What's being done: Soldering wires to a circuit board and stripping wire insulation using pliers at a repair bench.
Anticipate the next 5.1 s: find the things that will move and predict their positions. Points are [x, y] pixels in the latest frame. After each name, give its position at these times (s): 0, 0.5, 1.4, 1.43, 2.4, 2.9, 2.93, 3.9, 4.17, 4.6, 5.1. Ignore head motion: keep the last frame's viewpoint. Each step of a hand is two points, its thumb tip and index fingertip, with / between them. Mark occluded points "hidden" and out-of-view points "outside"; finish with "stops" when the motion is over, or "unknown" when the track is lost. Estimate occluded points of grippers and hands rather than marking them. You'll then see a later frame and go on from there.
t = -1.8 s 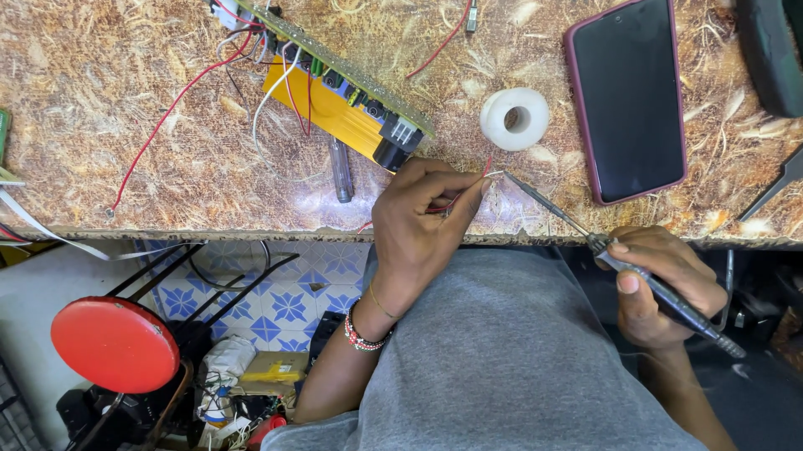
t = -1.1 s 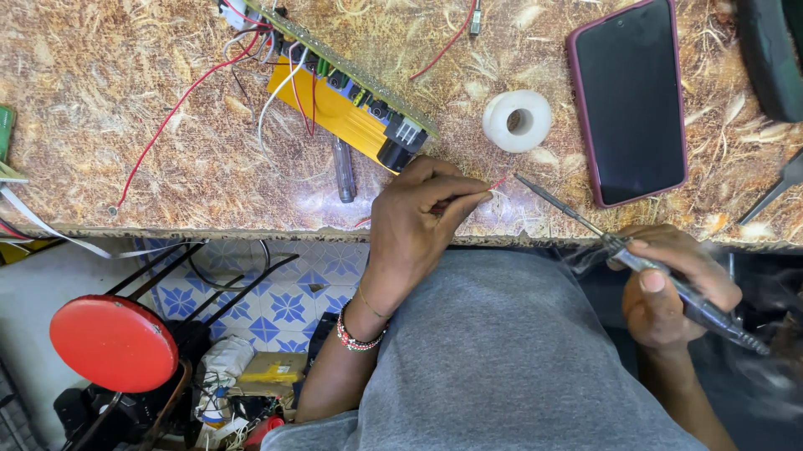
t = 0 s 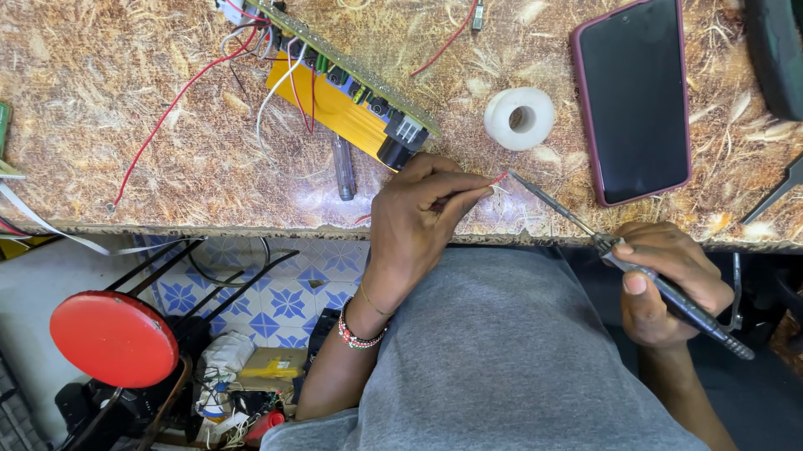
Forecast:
soldering iron: [620, 256] [626, 255] [702, 262] [706, 264] [450, 64] [473, 55] [475, 55] [483, 60] [479, 56] stops
green circuit board with yellow heatsink: [341, 85] [341, 85] [341, 85] [341, 85] [403, 66] [417, 67] [419, 67] [423, 63] [420, 64] [419, 57] [413, 66]
red and white wire pair: [489, 185] [490, 184] [488, 214] [486, 224] [263, 159] [278, 118] [281, 118] [285, 108] [277, 105] [308, 134] [268, 131]
left hand: [483, 192]/[487, 177] [484, 192]/[487, 178] [483, 228]/[481, 215] [477, 239]/[477, 225] [295, 132]/[256, 125] [293, 80]/[293, 101] [296, 79]/[296, 103] [298, 79]/[302, 96] [289, 75]/[291, 91] [358, 144]/[247, 121] [319, 157]/[228, 117]
right hand: [633, 270]/[620, 251] [637, 273]/[626, 252] [725, 290]/[714, 254] [729, 294]/[713, 255] [411, 137]/[427, 87] [449, 126]/[460, 88] [451, 126]/[463, 89] [458, 127]/[468, 90] [457, 124]/[463, 89] [446, 130]/[458, 94] [444, 127]/[459, 94]

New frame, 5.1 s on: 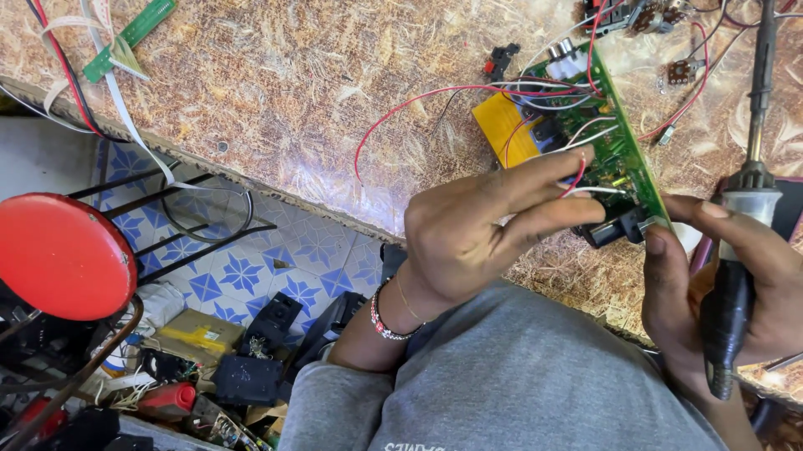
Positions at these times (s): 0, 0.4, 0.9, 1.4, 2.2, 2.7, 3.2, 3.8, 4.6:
soldering iron: [749, 197] [747, 199] [743, 198] [742, 199] [730, 220] [780, 260] [759, 247] [782, 224] [770, 233]
green circuit board with yellow heatsink: [592, 144] [599, 146] [600, 144] [598, 143] [603, 152] [610, 166] [606, 159] [599, 158] [599, 162]
red and white wire pair: [575, 185] [557, 157] [559, 146] [561, 145] [589, 143] [590, 156] [623, 150] [599, 127] [594, 126]
left hand: [591, 221]/[573, 167] [596, 157]/[591, 144] [595, 146]/[601, 129] [596, 141]/[599, 127] [624, 143]/[619, 147] [633, 154]/[637, 137] [633, 152]/[629, 136] [618, 151]/[627, 138] [613, 152]/[621, 140]
right hand: [666, 228]/[713, 214] [665, 230]/[710, 217] [660, 231]/[700, 215] [660, 230]/[705, 213] [653, 263]/[690, 234] outside/[786, 245] outside/[749, 232] outside/[769, 210] outside/[762, 217]

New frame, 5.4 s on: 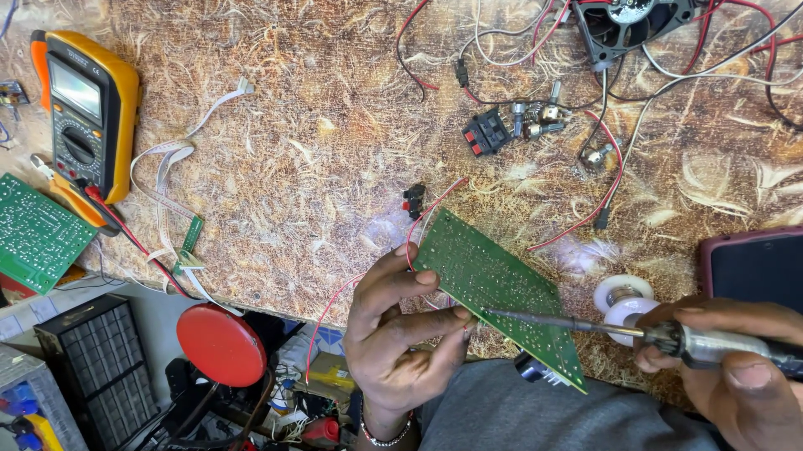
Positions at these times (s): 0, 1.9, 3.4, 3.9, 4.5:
soldering iron: [690, 345] [715, 236] [736, 364] [720, 369] outside
green circuit board with yellow heatsink: [497, 292] [454, 351] [457, 351] [456, 365] [490, 320]
red and white wire pair: [435, 306] [420, 357] [389, 328] [371, 350] [389, 322]
left hand: [465, 322]/[455, 315] [445, 349]/[435, 347] [415, 361]/[440, 322] [422, 377]/[455, 346] [440, 371]/[438, 375]
right hand: [736, 354]/[690, 314] outside/[785, 360] outside/[707, 383] outside/[683, 379] outside/[637, 365]

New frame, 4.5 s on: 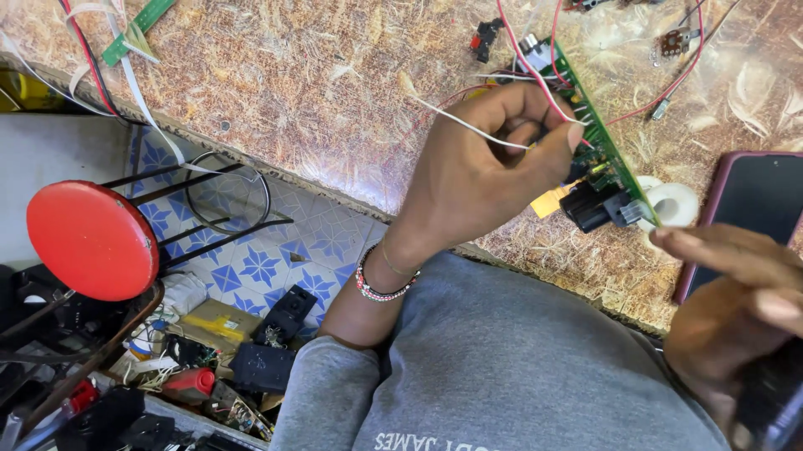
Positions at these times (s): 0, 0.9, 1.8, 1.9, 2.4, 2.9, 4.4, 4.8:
soldering iron: [778, 388] [798, 146] [741, 125] [764, 127] [790, 142] [769, 160] [764, 171] [765, 170]
green circuit board with yellow heatsink: [583, 138] [583, 123] [573, 112] [575, 115] [587, 122] stops
red and white wire pair: [527, 63] [527, 53] [481, 47] [524, 44] [527, 46] [504, 114] [486, 182] [514, 196]
left hand: [575, 131]/[553, 151] [564, 143]/[566, 143] [571, 151]/[567, 145] [569, 149]/[569, 144] [573, 136]/[563, 128] [567, 120]/[565, 101] [575, 123]/[573, 105] [580, 121]/[581, 110]
right hand: [758, 295]/[681, 228] [598, 169]/[668, 172] [587, 167]/[639, 180] [593, 167]/[653, 169] [601, 166]/[693, 171] [614, 172]/[691, 171] [623, 177]/[690, 173] [628, 169]/[694, 170]

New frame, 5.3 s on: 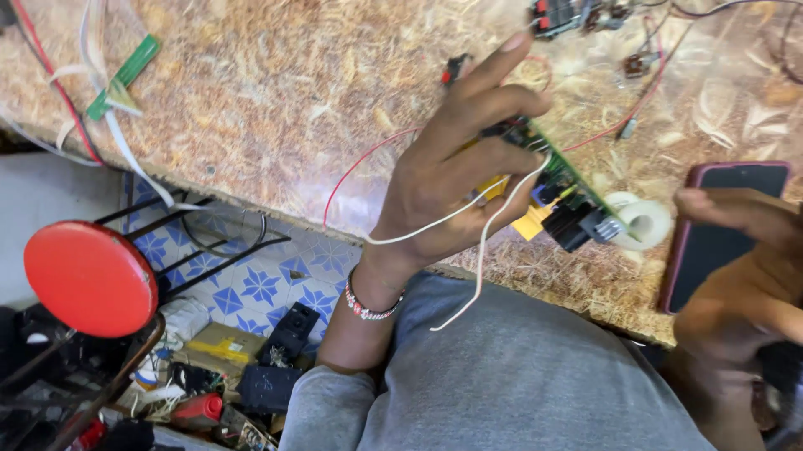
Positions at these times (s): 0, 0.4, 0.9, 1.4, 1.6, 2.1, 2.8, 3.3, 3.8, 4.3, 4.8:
soldering iron: [780, 376] [799, 382] [729, 337] [731, 337] [733, 338] [733, 337] [764, 253] [700, 216] [684, 223] [671, 303] [690, 257]
green circuit board with yellow heatsink: [552, 175] [561, 159] [573, 164] [569, 165] [571, 166] [567, 165] [566, 166] [561, 155] stops
red and white wire pair: [484, 238] [486, 226] [489, 227] [485, 228] [486, 227] [483, 227] [487, 239] [492, 220] [490, 213] stops
left hand: [542, 160]/[534, 172] [539, 164]/[528, 165] [539, 164]/[527, 165] [535, 164]/[529, 165] [536, 165]/[528, 165] [534, 164]/[528, 165] [532, 180]/[525, 182] [529, 183]/[533, 176] [530, 179]/[529, 174] [531, 176]/[532, 172] [529, 183]/[529, 173]
right hand: [784, 269]/[714, 213] outside/[800, 387] [789, 339]/[736, 326] [795, 339]/[739, 328] [796, 340]/[742, 327] [797, 340]/[738, 328] [800, 273]/[759, 265] [769, 206]/[697, 203] [749, 218]/[677, 215] [671, 266]/[618, 303] [742, 246]/[680, 307]

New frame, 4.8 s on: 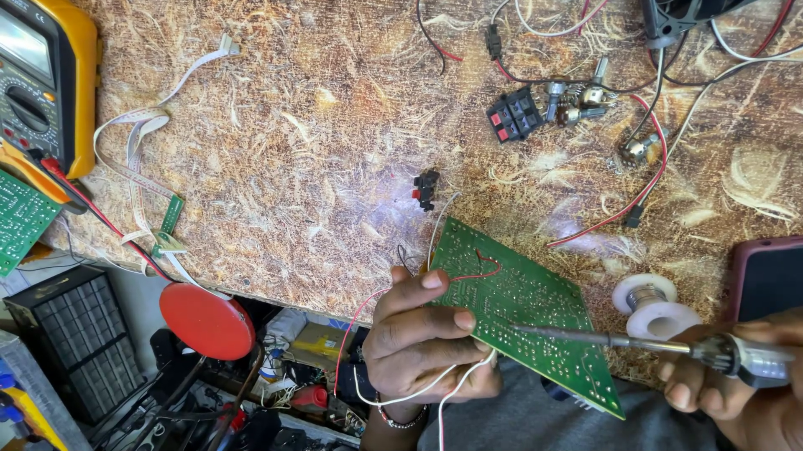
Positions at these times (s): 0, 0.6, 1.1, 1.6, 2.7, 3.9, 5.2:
soldering iron: [740, 360] [745, 355] [789, 359] [671, 404] outside [508, 386] [505, 440]
green circuit board with yellow heatsink: [523, 313] [524, 314] [519, 335] [491, 374] [480, 381] [456, 361] [452, 366]
red and white wire pair: [444, 401] [442, 404] [459, 437] [400, 422] [525, 393] [497, 418] [483, 417]
left hand: [491, 350]/[486, 347] [491, 348]/[485, 344] [499, 370]/[487, 359] [431, 419]/[438, 391] [499, 361]/[513, 345] [475, 389]/[505, 359] [467, 370]/[486, 363]
right hand: outside/[730, 415] outside/[728, 402] outside/[792, 372] [587, 413]/[614, 388] outside [516, 428]/[478, 398] outside/[481, 450]

